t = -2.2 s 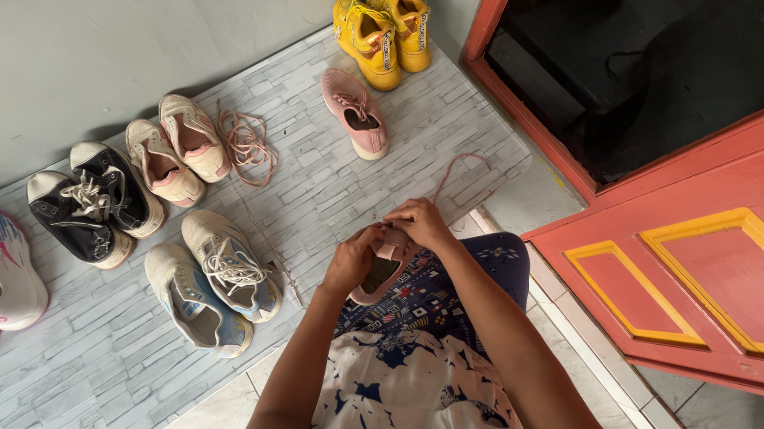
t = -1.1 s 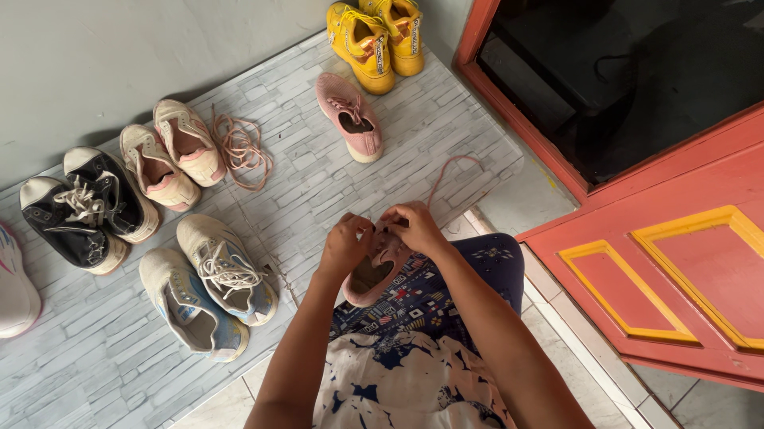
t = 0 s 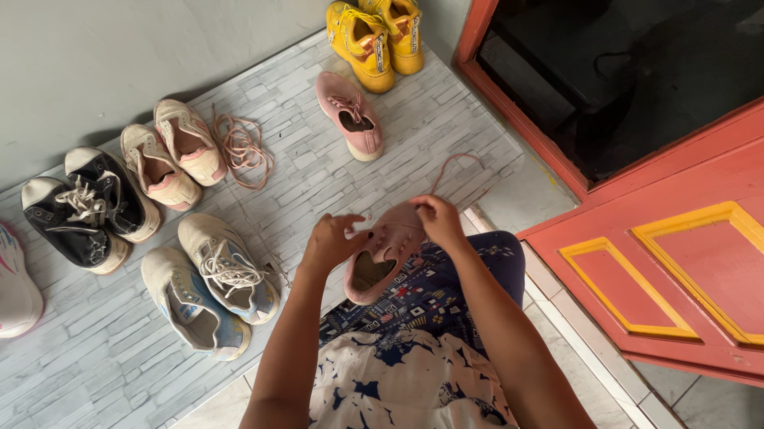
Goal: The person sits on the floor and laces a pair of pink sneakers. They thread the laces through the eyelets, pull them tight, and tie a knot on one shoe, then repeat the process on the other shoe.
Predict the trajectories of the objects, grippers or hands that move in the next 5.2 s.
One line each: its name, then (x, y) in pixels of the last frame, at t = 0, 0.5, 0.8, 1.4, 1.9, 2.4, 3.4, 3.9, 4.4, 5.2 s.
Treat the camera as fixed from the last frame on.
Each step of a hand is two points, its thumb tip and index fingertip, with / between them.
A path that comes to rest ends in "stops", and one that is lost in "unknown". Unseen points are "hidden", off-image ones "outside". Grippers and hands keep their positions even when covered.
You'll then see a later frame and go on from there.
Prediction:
pink sneaker: (384, 251) (386, 253) (386, 253) (397, 239) (398, 234) (396, 240) (401, 237) stops
pink shoelace: (377, 234) (375, 231) (397, 240) (438, 206) (448, 196) (438, 225) (411, 226) stops
left hand: (365, 236)/(361, 223) (325, 211)/(319, 215) (358, 219)/(352, 204) (413, 239)/(405, 207) (406, 234)/(394, 200) (392, 250)/(391, 227) (403, 242)/(407, 232) (397, 245)/(406, 235) stops
right hand: (420, 211)/(413, 205) (440, 214)/(435, 205) (444, 215)/(429, 196) (452, 193)/(450, 185) (475, 164)/(478, 146) (451, 183)/(451, 177) (419, 225)/(419, 224) (422, 227)/(420, 224) (420, 228)/(419, 226) (413, 243)/(412, 236)

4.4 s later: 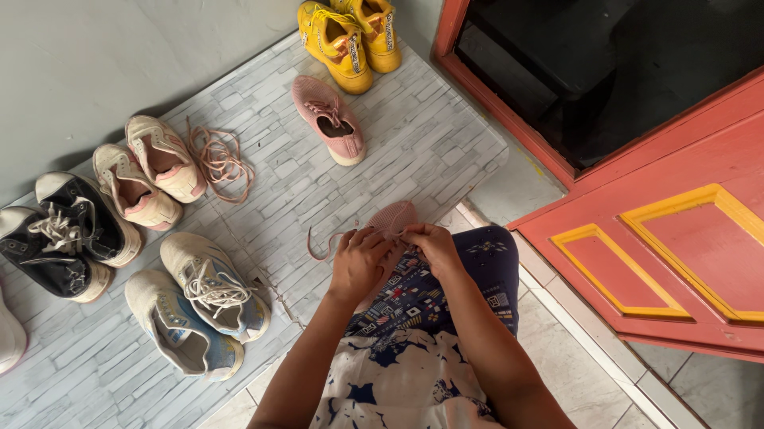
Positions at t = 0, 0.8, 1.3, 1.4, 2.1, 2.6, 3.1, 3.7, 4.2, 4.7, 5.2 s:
pink shoelace: (395, 234) (393, 235) (393, 236) (394, 236) (382, 236) (376, 232) (379, 229) (373, 245) (373, 244) (389, 233) (397, 225)
left hand: (387, 253)/(390, 244) (382, 255)/(385, 240) (378, 260)/(386, 249) (380, 256)/(386, 250) (364, 227)/(363, 222) (349, 214)/(351, 214) (363, 215)/(362, 213) (323, 219)/(324, 211) (302, 240)/(301, 240) (375, 222)/(378, 217) (392, 227)/(395, 223)
right hand: (405, 234)/(404, 232) (399, 250)/(397, 242) (403, 244)/(401, 241) (403, 243)/(400, 240) (417, 234)/(411, 219) (423, 229)/(430, 217) (429, 214)/(424, 210) (401, 219)/(395, 212) (402, 224)/(397, 213) stops

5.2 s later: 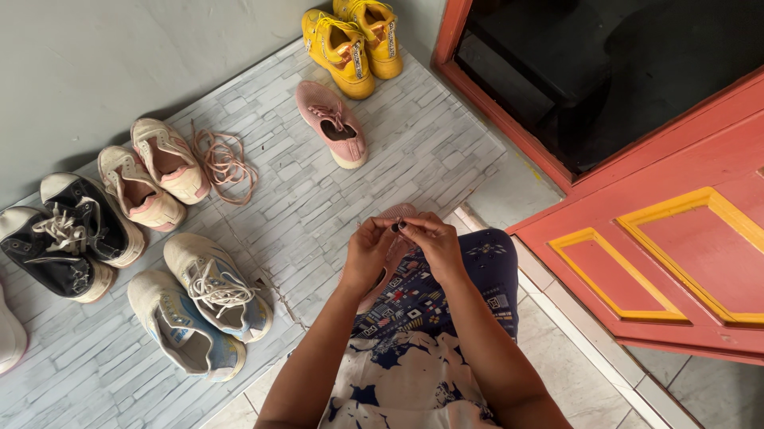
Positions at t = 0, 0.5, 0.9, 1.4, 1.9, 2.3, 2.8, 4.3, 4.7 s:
pink sneaker: (387, 256) (387, 256) (387, 256) (387, 256) (387, 256) (387, 256) (387, 256) (365, 255) (361, 254)
pink shoelace: (398, 228) (399, 227) (400, 227) (401, 229) (401, 229) (408, 220) (410, 204) (407, 188) (397, 184)
left hand: (393, 230)/(396, 226) (395, 231)/(397, 229) (399, 231)/(400, 229) (403, 235)/(407, 233) (404, 238)/(406, 232) (398, 240)/(387, 241) (380, 221)/(384, 219) (349, 225)/(351, 220) (366, 239)/(353, 212)
right hand: (405, 226)/(401, 219) (409, 224)/(405, 218) (408, 225)/(404, 219) (410, 226)/(407, 223) (409, 230)/(404, 225) (434, 204)/(429, 204) (480, 186)/(472, 183) (490, 145)/(481, 143) (465, 123)/(458, 119)

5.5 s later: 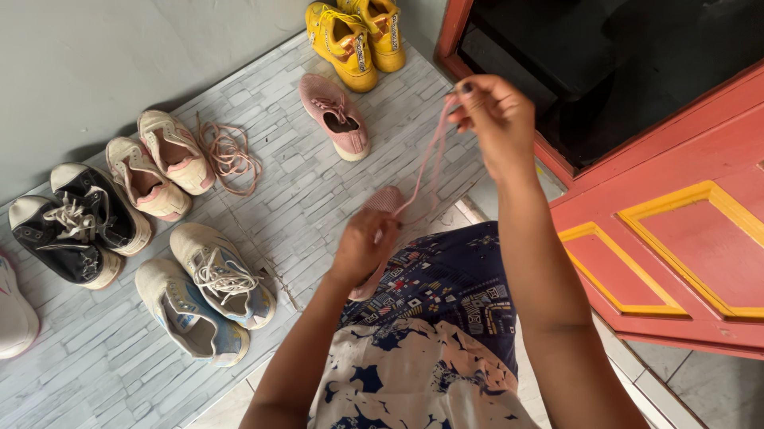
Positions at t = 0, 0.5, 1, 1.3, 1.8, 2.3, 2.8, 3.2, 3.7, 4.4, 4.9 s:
pink shoelace: (426, 170) (435, 184) (413, 193) (409, 215) (408, 212) (389, 223) (371, 227) (369, 227) (368, 227) (361, 229) (369, 225)
left hand: (390, 228)/(391, 222) (414, 268)/(415, 261) (409, 262)/(404, 257) (374, 236)/(375, 230) (354, 238)/(355, 222) (360, 252)/(360, 224) (354, 245)/(359, 226) (353, 245)/(359, 227) (354, 245)/(359, 228) (356, 247)/(355, 226) (363, 239)/(360, 233)
right hand: (464, 86)/(458, 89) (480, 104)/(475, 108) (433, 149)/(425, 143) (415, 197)/(410, 194) (439, 237)/(445, 235) (394, 202)/(389, 198) (375, 217)/(370, 217) (372, 222)/(370, 218) (369, 224)/(366, 223) (366, 231)/(359, 225) (374, 215)/(369, 212)

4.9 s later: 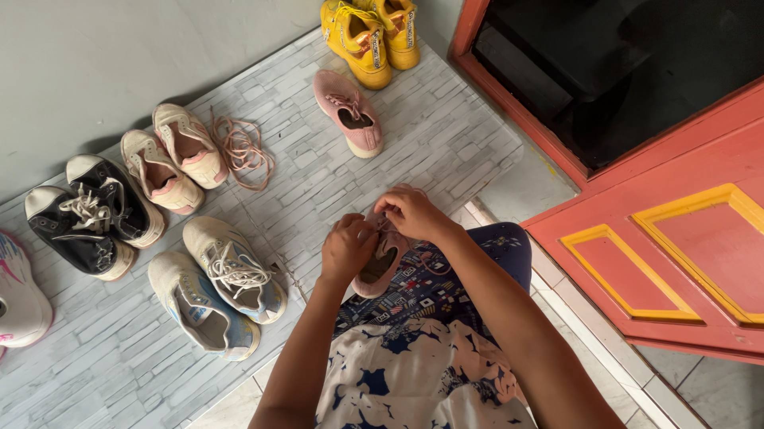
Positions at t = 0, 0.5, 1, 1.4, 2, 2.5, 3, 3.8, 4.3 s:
pink shoelace: (380, 222) (391, 215) (389, 218) (387, 220) (389, 221) (387, 228) (393, 229) (428, 229) (413, 226)
left hand: (373, 236)/(371, 230) (367, 230)/(368, 224) (350, 222)/(348, 217) (339, 212)/(343, 214) (352, 225)/(348, 225) (331, 206)/(334, 211) (347, 215)/(341, 205) (387, 253)/(382, 226) (389, 245)/(392, 225)
right hand: (386, 212)/(381, 209) (413, 210)/(409, 206) (419, 219)/(413, 213) (417, 223)/(412, 215) (418, 221)/(421, 218) (410, 236)/(414, 235) (440, 222)/(442, 218) (466, 185)/(464, 185) (450, 163)/(454, 160)

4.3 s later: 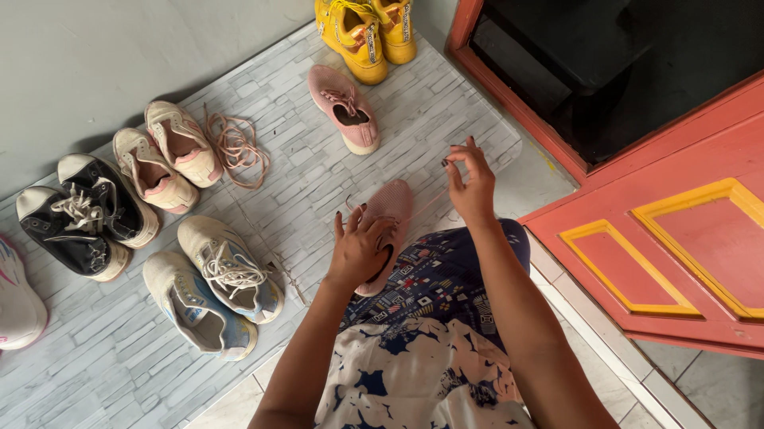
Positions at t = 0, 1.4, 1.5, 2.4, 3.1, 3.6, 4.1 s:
pink shoelace: (412, 226) (393, 220) (392, 220) (393, 224) (424, 223) (394, 228) (387, 225)
left hand: (387, 245)/(390, 226) (386, 237)/(393, 222) (386, 237)/(392, 222) (388, 235)/(382, 227) (389, 240)/(379, 228) (362, 232)/(364, 220) (353, 223)/(351, 223)
right hand: (449, 161)/(453, 159) (414, 215)/(402, 214) (412, 216)/(401, 214) (404, 228)/(400, 223) (478, 175)/(480, 171) (406, 242)/(413, 236) (443, 248)/(448, 244)

